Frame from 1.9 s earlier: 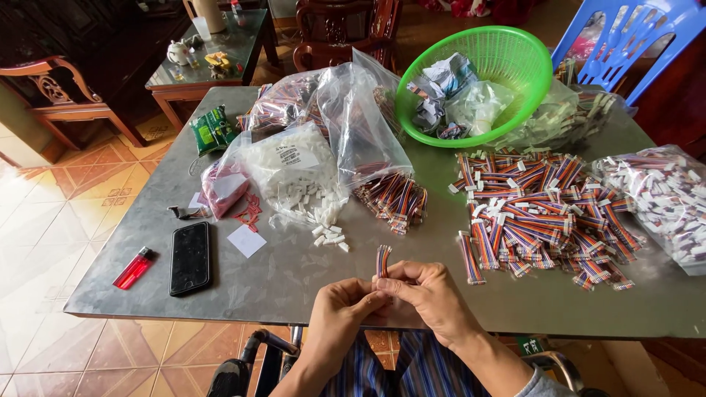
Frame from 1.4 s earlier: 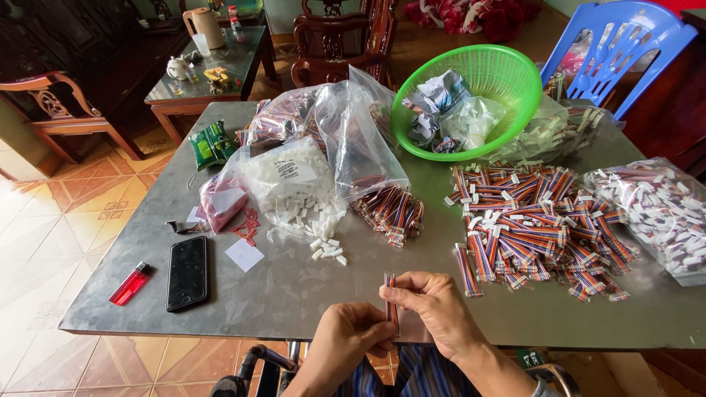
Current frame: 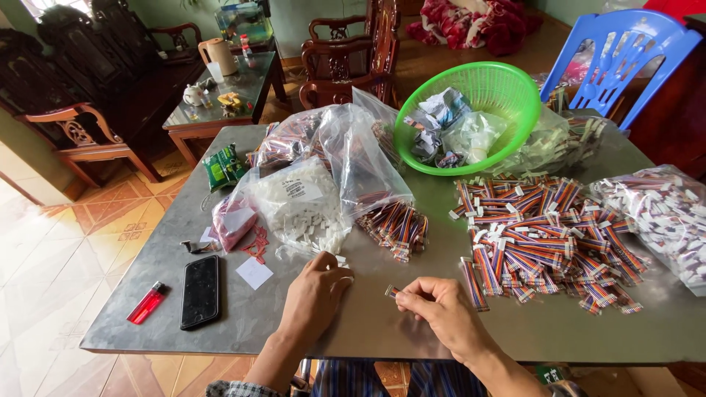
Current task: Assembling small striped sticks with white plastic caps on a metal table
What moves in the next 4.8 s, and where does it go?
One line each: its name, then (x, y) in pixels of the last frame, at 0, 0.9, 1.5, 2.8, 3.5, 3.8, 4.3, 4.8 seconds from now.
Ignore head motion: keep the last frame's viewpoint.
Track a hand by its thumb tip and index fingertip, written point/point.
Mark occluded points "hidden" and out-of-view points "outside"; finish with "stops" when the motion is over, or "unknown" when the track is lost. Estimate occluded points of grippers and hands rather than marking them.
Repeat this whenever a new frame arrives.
white plastic connector cap: (340, 262) (382, 295) (385, 299) (386, 308) (387, 301) (387, 302) hidden hidden
left hand: (348, 277)/(353, 283) (377, 295)/(389, 281) (380, 296)/(389, 289) (385, 308)/(392, 303) (380, 302)/(392, 291) (382, 297)/(388, 308) stops
right hand: (396, 296)/(399, 309) (393, 301)/(390, 312) (393, 303)/(394, 314) (393, 311)/(399, 325) (396, 310)/(399, 322) (390, 306)/(390, 318) (391, 311)/(396, 319) (393, 308)/(399, 321)

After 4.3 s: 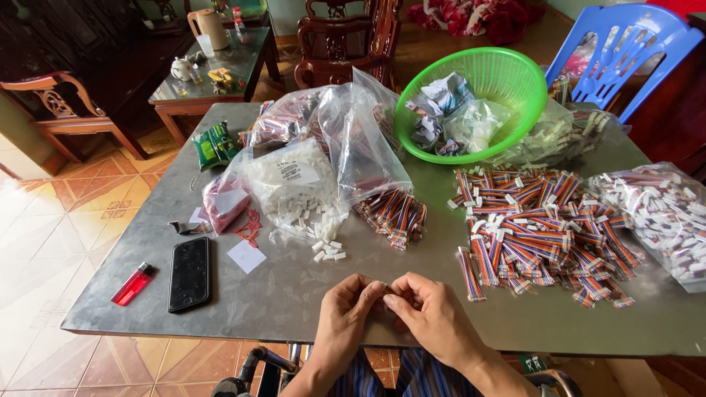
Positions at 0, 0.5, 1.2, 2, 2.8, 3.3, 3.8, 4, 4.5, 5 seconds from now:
striped ribbon cable: (395, 296) (397, 292) (447, 262) (472, 269) stops
striped ribbon cable: hidden hidden hidden (394, 251) (385, 323) (392, 324) (389, 305) (391, 297) (406, 285) (403, 290)
white plastic connector cap: hidden hidden (429, 252) (447, 255) stops
left hand: (381, 284)/(382, 299) (383, 281)/(381, 300) (400, 255)/(394, 254) (396, 272)/(379, 262) (384, 301)/(380, 303) (388, 298)/(383, 305) (376, 288)/(377, 296) (380, 283)/(379, 298) (348, 262)/(344, 256) (375, 286)/(378, 288)
right hand: (386, 298)/(391, 307) (389, 295)/(394, 309) (430, 260)/(436, 274) (405, 275)/(402, 261) (376, 312)/(372, 317) (387, 307)/(389, 321) (380, 302)/(376, 311) (382, 295)/(376, 306) (396, 284)/(400, 299) (395, 291)/(391, 300)

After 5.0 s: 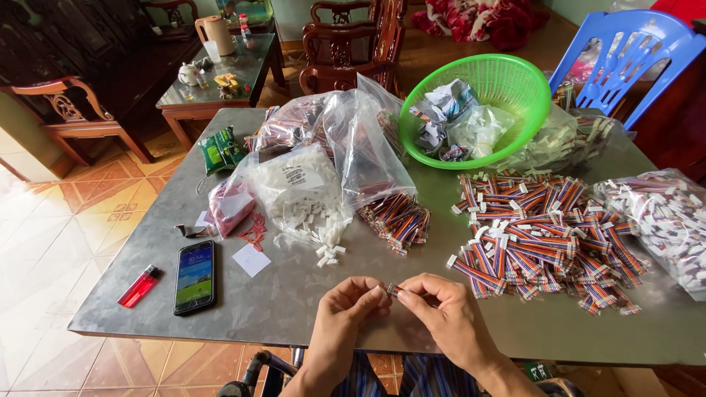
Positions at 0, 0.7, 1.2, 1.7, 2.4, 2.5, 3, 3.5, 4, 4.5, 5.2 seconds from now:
striped ribbon cable: (408, 294) (405, 296) (406, 297) (406, 302) (402, 304) (402, 304) (402, 304) (400, 300) (401, 300) (405, 302) (470, 264)
white plastic connector cap: (387, 290) (383, 291) (384, 292) (389, 299) (389, 302) (389, 301) (389, 302) hidden hidden hidden (455, 248)
left hand: (380, 290)/(383, 292) (379, 288)/(388, 281) (380, 289)/(389, 283) (385, 294)/(393, 292) (386, 303)/(391, 296) (386, 303)/(393, 297) (386, 303)/(392, 297) (383, 288)/(387, 305) (388, 293)/(389, 310) (391, 289)/(389, 309) (391, 240)/(393, 235)
right hand: (400, 295)/(395, 304) (394, 299)/(393, 308) (395, 297)/(397, 308) (398, 301)/(404, 321) (396, 303)/(400, 319) (396, 304)/(404, 319) (394, 307)/(399, 320) (389, 304)/(393, 316) (394, 300)/(395, 315) (396, 303)/(396, 317) (454, 271)/(464, 257)

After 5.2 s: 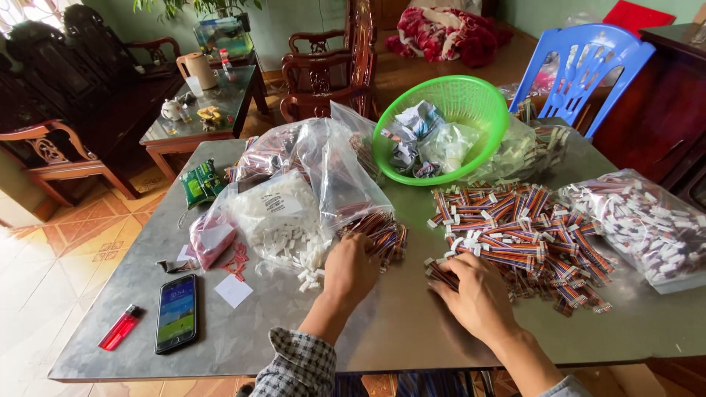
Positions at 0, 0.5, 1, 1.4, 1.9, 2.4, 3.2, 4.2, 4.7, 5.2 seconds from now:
striped ribbon cable: hidden hidden (358, 283) (372, 313) (375, 345) (386, 359) (396, 312) (385, 316) (386, 317) (389, 322)
white plastic connector cap: hidden hidden hidden hidden hidden hidden (302, 285) (365, 312) (366, 313) (372, 319)
left hand: (369, 260)/(371, 254) (375, 249)/(378, 250) (361, 303)/(350, 282) (371, 335)/(361, 306) (370, 331)/(365, 321) (380, 331)/(374, 338) (316, 284)/(316, 287) (361, 309)/(368, 303) (363, 309)/(368, 305) (367, 315)/(374, 310)
right hand: (432, 285)/(440, 271) (374, 307)/(377, 262) (367, 297)/(367, 289) (363, 329)/(362, 328) (366, 333)/(365, 338) (379, 344)/(391, 359) (389, 311)/(389, 324) (374, 318)/(372, 329) (376, 319)/(376, 329) (381, 321)/(391, 339)

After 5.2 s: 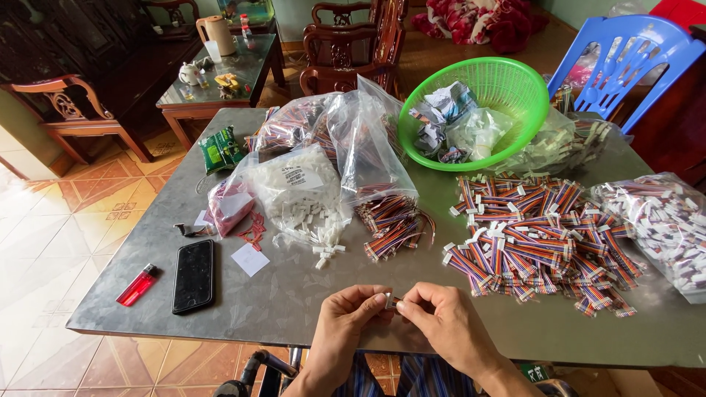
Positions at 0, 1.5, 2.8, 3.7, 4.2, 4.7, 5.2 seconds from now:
striped ribbon cable: (407, 305) (403, 305) (402, 304) (447, 273) (467, 266) (470, 278) (470, 278)
striped ribbon cable: hidden hidden hidden hidden (375, 226) (400, 265) (396, 288)
white plastic connector cap: (389, 301) (390, 303) hidden (428, 265) (451, 256) stops
left hand: (385, 297)/(391, 292) (386, 305)/(390, 299) (388, 299)/(391, 312) (390, 274)/(381, 250) (362, 243)/(380, 226) (398, 289)/(386, 262) (396, 312)/(382, 270)
right hand: (399, 304)/(408, 323) (395, 307)/(399, 322) (394, 306)/(390, 318) (431, 273)/(437, 282) (450, 268)/(455, 259) (393, 287)/(389, 288) (389, 299)/(384, 306)

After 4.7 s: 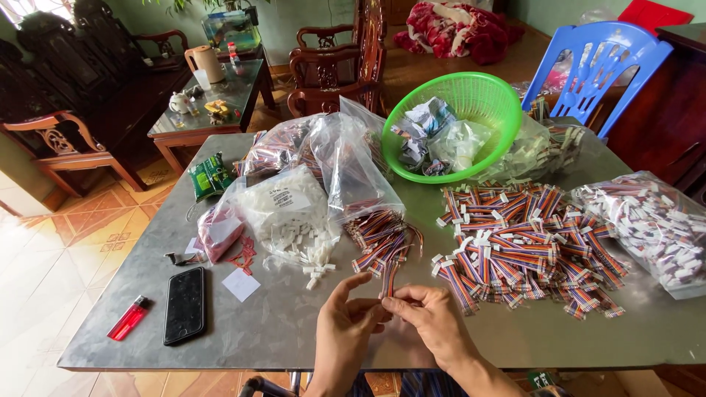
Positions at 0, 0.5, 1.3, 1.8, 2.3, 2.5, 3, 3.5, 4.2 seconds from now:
striped ribbon cable: (388, 280) (386, 303) (383, 345) (394, 350) (385, 319) (395, 310) (399, 308) (398, 315) (399, 318)
left hand: (387, 304)/(375, 277) (386, 328)/(371, 286) (380, 319)/(380, 324) (392, 321)/(381, 328) (373, 306)/(365, 324) (364, 305)/(350, 294) (350, 303)/(352, 296) (370, 308)/(376, 302) (374, 311)/(380, 305)
right hand: (382, 303)/(379, 304) (379, 315)/(374, 323) (376, 329)/(372, 340) (382, 331)/(382, 344) (378, 320)/(371, 325) (386, 311)/(386, 325) (392, 311)/(397, 323) (388, 315)/(387, 327) (391, 317)/(399, 333)

